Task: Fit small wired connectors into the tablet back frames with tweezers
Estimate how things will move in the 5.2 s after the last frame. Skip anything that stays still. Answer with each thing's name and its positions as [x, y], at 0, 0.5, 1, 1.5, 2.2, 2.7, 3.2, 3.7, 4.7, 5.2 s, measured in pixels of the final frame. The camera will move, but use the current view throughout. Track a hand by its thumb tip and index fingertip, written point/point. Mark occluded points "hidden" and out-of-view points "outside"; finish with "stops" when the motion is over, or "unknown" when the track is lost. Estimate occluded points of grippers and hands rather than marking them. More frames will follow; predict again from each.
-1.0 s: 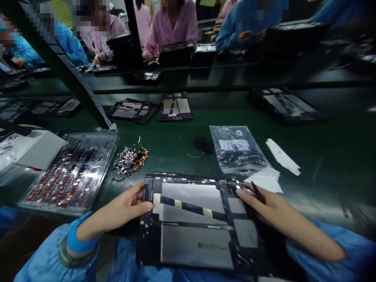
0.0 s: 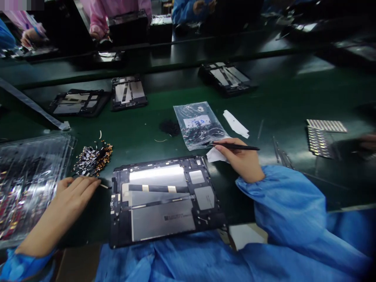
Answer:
black tweezers: [235, 146] [242, 148] [180, 149] [147, 152] stops
thin black flex cable with connector: [103, 186] [106, 183] [90, 172] [114, 172] [116, 170] [123, 164] stops
left hand: [89, 191]/[104, 187] [91, 184]/[99, 187] [96, 172]/[96, 176] [118, 173]/[123, 175] [123, 171]/[122, 177] [134, 169]/[136, 168] [135, 170]/[135, 172] [137, 171]/[133, 175] stops
right hand: [217, 146]/[217, 144] [218, 147]/[220, 146] [163, 155]/[168, 156] [131, 156]/[141, 157] [135, 154]/[142, 157] [136, 153]/[141, 158] [138, 151]/[143, 156] [138, 152]/[144, 156] stops

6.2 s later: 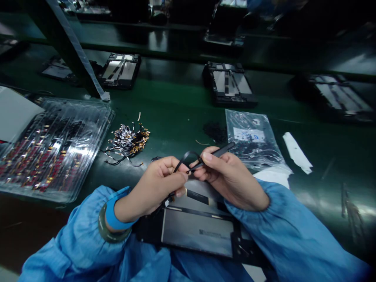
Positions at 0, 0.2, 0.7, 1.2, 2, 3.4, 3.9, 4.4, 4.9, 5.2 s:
black tweezers: [211, 157] [212, 157] [212, 157] [211, 156] [212, 156] [240, 163] [213, 146] [202, 125] [196, 123] [194, 131]
thin black flex cable with connector: [182, 160] [182, 160] [165, 165] [161, 160] [159, 159] [111, 115] [174, 130] [162, 135] [169, 138] [170, 140]
left hand: [196, 174]/[183, 174] [198, 175]/[184, 175] [195, 177]/[183, 175] [193, 178]/[185, 175] [194, 179]/[185, 176] [130, 113]/[139, 128] [160, 147]/[167, 143] [155, 145]/[157, 125] [165, 143]/[167, 140] [170, 150]/[172, 151]
right hand: [201, 153]/[203, 161] [200, 153]/[203, 161] [199, 155]/[202, 161] [198, 154]/[202, 160] [200, 154]/[202, 160] [210, 163]/[213, 167] [191, 148]/[187, 137] [174, 125]/[177, 128] [168, 128]/[174, 128] [173, 133]/[172, 130]

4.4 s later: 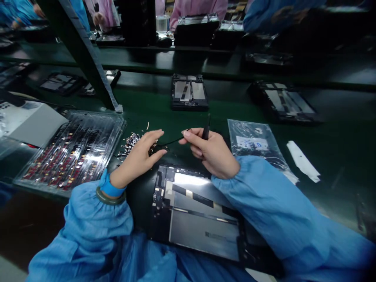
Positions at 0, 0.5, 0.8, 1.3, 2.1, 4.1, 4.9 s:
black tweezers: [206, 133] [200, 131] [199, 138] [216, 134] [191, 179] [214, 204] [234, 211]
thin black flex cable with connector: [170, 142] [176, 145] [177, 146] [186, 152] [185, 157] hidden [215, 183]
left hand: [164, 151]/[165, 133] [173, 149]/[175, 146] [178, 155]/[179, 156] [191, 161]/[190, 161] [184, 165]/[188, 163] [148, 175]/[156, 171] [190, 182]/[211, 184]
right hand: [181, 133]/[183, 136] [176, 136]/[181, 136] [180, 140]/[179, 138] [190, 137]/[186, 131] [194, 160]/[191, 164] [227, 190]/[214, 181] [249, 201]/[227, 188]

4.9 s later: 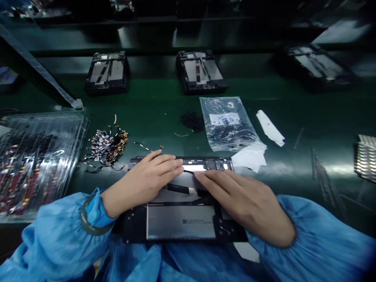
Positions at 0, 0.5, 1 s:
black tweezers: [204, 196] [202, 196] [245, 205]
left hand: [163, 175]/[184, 172] [164, 175]/[184, 171] [173, 174]/[181, 164]
right hand: [217, 183]/[198, 173] [213, 178]/[199, 172] [245, 186]/[229, 175]

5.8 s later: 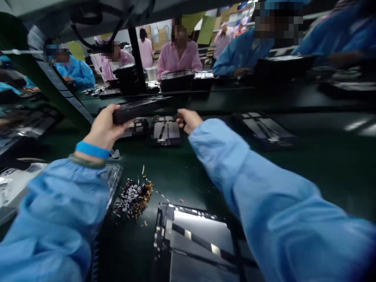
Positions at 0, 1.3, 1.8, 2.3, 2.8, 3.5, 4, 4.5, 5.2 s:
black tweezers: hidden [316, 232] [323, 235] [251, 248] [240, 229] [238, 210] hidden hidden [216, 273]
right hand: [177, 109]/[174, 113] [291, 222]/[286, 217] [297, 225]/[292, 221] [236, 253]/[231, 245] [226, 225]/[224, 225] [212, 208]/[216, 210] unknown

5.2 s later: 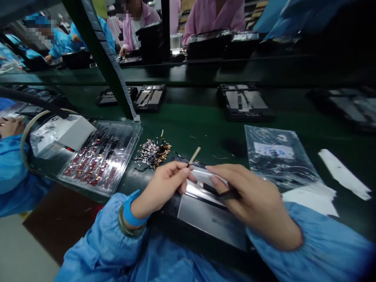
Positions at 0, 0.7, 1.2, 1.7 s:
black tweezers: [228, 194] [206, 199] [218, 212] [217, 206]
thin black flex cable with connector: [192, 162] [200, 173] [205, 169] [197, 182]
left hand: [191, 167]/[191, 171] [197, 179]/[204, 178] [201, 179]/[204, 183] [191, 183]/[193, 178]
right hand: [218, 179]/[205, 170] [212, 186]/[198, 175] [216, 192]/[209, 195] [205, 187]/[198, 187]

